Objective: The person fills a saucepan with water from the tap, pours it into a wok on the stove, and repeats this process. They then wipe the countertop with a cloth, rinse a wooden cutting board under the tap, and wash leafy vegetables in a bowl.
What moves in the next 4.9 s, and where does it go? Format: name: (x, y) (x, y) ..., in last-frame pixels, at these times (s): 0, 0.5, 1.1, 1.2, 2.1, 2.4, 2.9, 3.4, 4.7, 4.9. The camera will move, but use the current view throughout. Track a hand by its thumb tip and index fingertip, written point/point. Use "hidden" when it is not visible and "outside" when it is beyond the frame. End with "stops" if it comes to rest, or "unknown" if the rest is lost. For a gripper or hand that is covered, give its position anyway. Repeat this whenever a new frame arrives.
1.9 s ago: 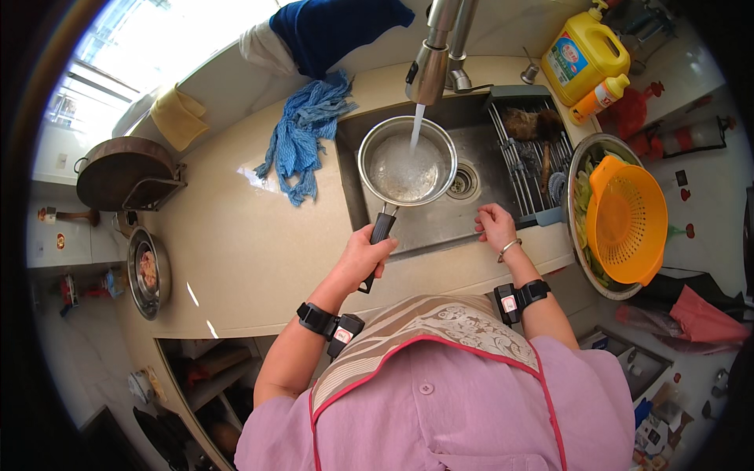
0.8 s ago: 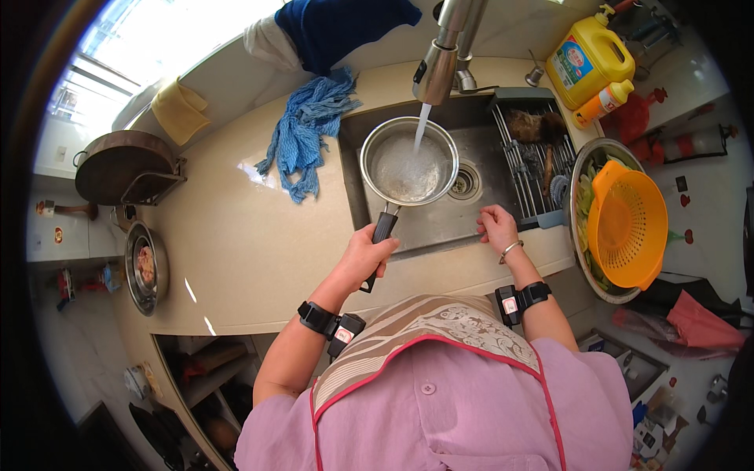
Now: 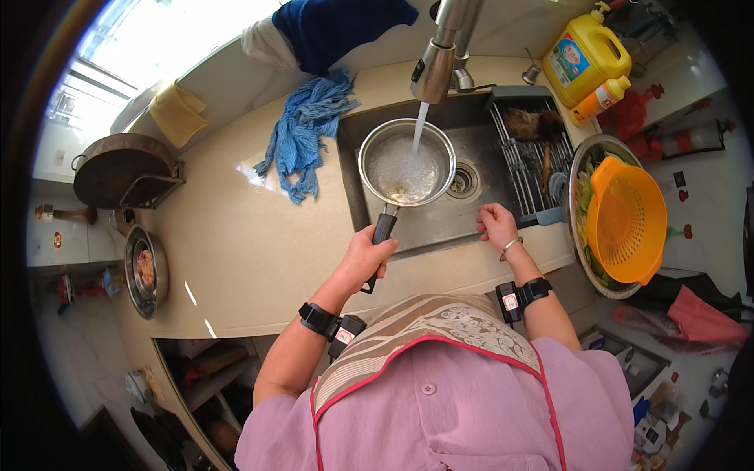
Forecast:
steel saucepan with black handle: (406, 164) (407, 162) (408, 160) (408, 157) (398, 153) (401, 158) (403, 161) (402, 168) (230, 439) (222, 451)
right hand: (481, 211)/(478, 211) (472, 197)/(470, 202) (444, 173)/(431, 171) (445, 173)/(430, 167) (486, 101)/(481, 102) (491, 80)/(488, 85) (508, 77)/(502, 87) (506, 57)/(501, 71) (233, 310)/(233, 304) (217, 328)/(219, 323)

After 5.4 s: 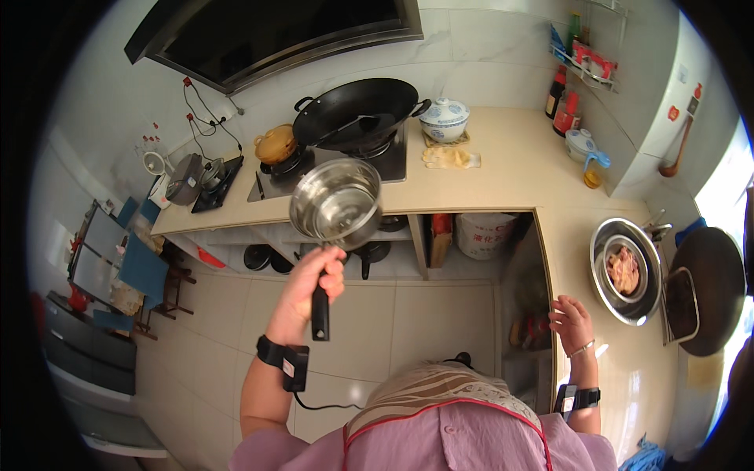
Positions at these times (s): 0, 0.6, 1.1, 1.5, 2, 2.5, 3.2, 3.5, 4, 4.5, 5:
steel saucepan with black handle: (336, 205) (305, 107) (319, 100) (323, 103) (327, 104) (329, 91) (321, 74) (420, 94) (555, 169) (525, 162) (520, 165)
left hand: (332, 248)/(336, 255) (301, 128)/(302, 134) (313, 120)/(310, 123) (318, 123)/(314, 126) (320, 127)/(316, 129) (317, 117)/(313, 112) (321, 92)/(322, 97) (411, 127)/(411, 133) (546, 213)/(549, 224) (533, 204)/(539, 216) (520, 206)/(541, 195)
right hand: (565, 302)/(561, 298) (516, 239)/(513, 239) (488, 221)/(487, 222) (486, 227)/(485, 227) (483, 233)/(481, 234) (481, 235)/(479, 235) (495, 246)/(493, 246) (525, 250)/(523, 249) (549, 267)/(538, 262) (518, 239)/(518, 236) (517, 229)/(515, 231)

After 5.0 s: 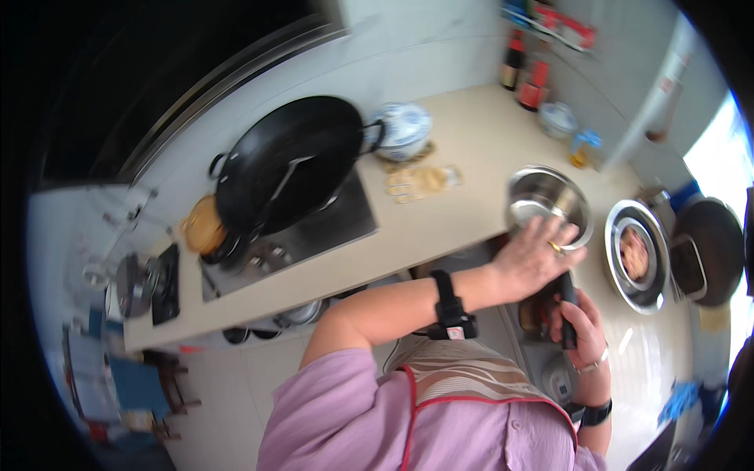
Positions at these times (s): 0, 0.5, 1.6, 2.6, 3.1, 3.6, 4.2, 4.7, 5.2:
steel saucepan with black handle: (548, 210) (605, 197) (663, 137) (634, 135) (663, 139) (667, 137) (665, 138) (667, 139) (656, 125)
left hand: (556, 263)/(581, 248) (597, 191)/(596, 181) (676, 100)/(669, 95) (650, 105)/(643, 103) (673, 101)/(666, 99) (677, 97)/(672, 97) (674, 97)/(667, 97) (674, 98)/(668, 101) (664, 98)/(657, 81)
right hand: (565, 304)/(559, 299) (624, 342)/(612, 335) (630, 367)/(627, 360) (624, 374)/(619, 369) (623, 377)/(620, 372) (624, 372)/(621, 367) (620, 373)/(617, 368) (616, 375)/(613, 370) (610, 378)/(607, 373)

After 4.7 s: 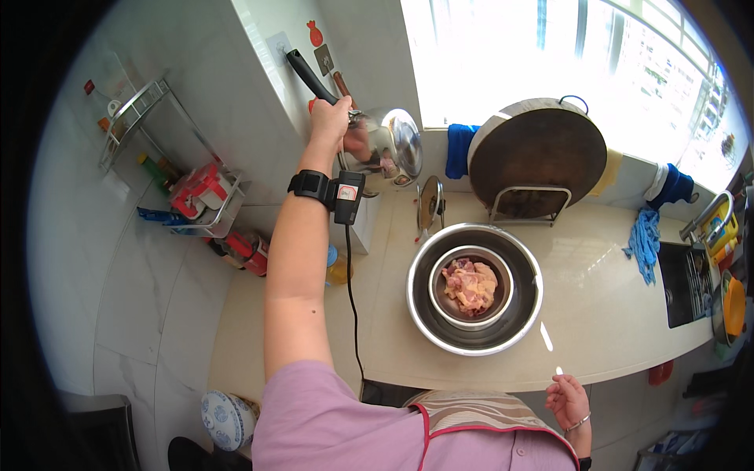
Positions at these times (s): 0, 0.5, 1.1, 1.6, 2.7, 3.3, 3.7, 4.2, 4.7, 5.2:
steel saucepan with black handle: (384, 145) (359, 152) (348, 147) (367, 155) stops
light blue patterned cloth: (643, 241) (643, 241) (643, 241) (643, 241) (643, 241) (628, 232) (598, 250) (635, 275) (618, 273) (590, 295)
left hand: (347, 96)/(346, 109) (338, 114)/(316, 108) (322, 161)/(318, 149) (369, 245)/(360, 226) (638, 294)/(644, 278) (609, 253)/(610, 245) (589, 290)/(585, 283) (631, 310)/(626, 306) (613, 303)/(617, 277) (582, 306)/(589, 288)
right hand: (564, 379)/(558, 379) (562, 383)/(556, 382) (546, 386)/(540, 387) (595, 419)/(588, 419) (676, 427)/(673, 425) (709, 377)/(707, 376) (738, 332)/(737, 329) (732, 315)/(726, 312) (713, 319)/(709, 317) (701, 311)/(696, 311)

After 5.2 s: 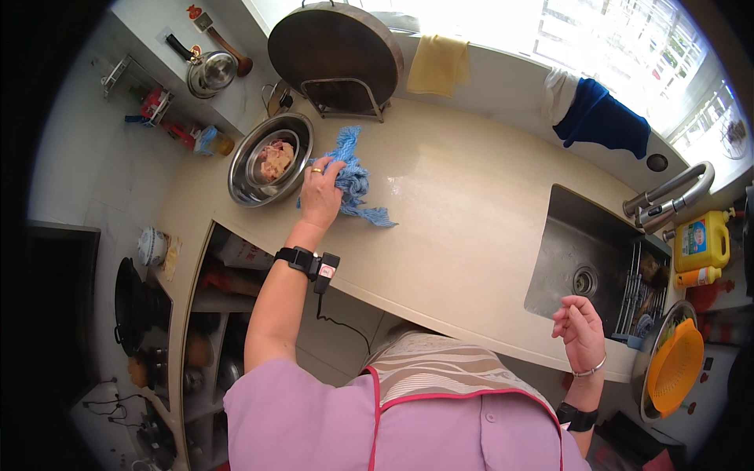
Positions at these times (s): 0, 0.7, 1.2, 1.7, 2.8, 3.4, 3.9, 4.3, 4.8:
round wooden cutting board: (335, 57) (335, 57) (335, 57) (335, 57) (316, 46) (435, 223) (509, 256) (507, 259) (531, 251)
left hand: (334, 186)/(345, 170) (326, 184)/(327, 171) (189, 71)/(203, 66) (259, 63)/(273, 69) (219, 57)/(224, 48) (276, 148)/(315, 139) (377, 140)/(417, 156) (399, 179)/(420, 193) (438, 235)/(444, 239)
right hand: (575, 308)/(565, 301) (636, 332)/(630, 320) (484, 96)/(474, 92) (400, 77)/(425, 61) (387, 88)/(407, 64) (508, 293)/(539, 256) (570, 296)/(594, 275) (581, 278)/(599, 253) (597, 265)/(598, 238)

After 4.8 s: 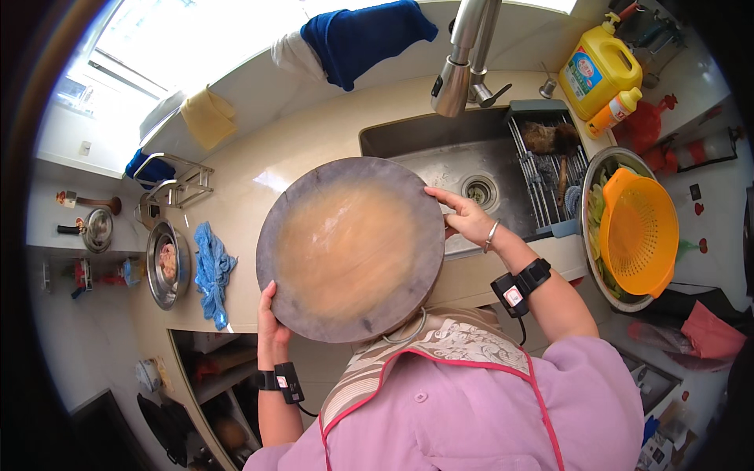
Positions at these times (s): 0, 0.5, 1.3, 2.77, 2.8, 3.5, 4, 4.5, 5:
round wooden cutting board: (351, 248) (412, 213) (448, 216) stops
steel pull-out faucet spray head: (451, 88) (451, 88) (451, 88) (493, 124) (497, 123) (471, 143) (506, 144) (502, 140) (489, 149)
left hand: (271, 283)/(286, 277) (353, 240)/(353, 232) (403, 233)/(412, 239) (426, 265)/(421, 239) (433, 263)/(427, 239) (423, 259)/(410, 234) (438, 281)/(437, 256) (424, 264)/(417, 241) (425, 265)/(422, 244)
right hand: (438, 215)/(427, 186) (480, 183)/(484, 176) (504, 197)/(513, 191) (484, 151)/(491, 126) (484, 150)/(491, 126) (460, 165)/(467, 138) (495, 172)/(500, 147) (488, 164)/(497, 135) (476, 172)/(483, 147)

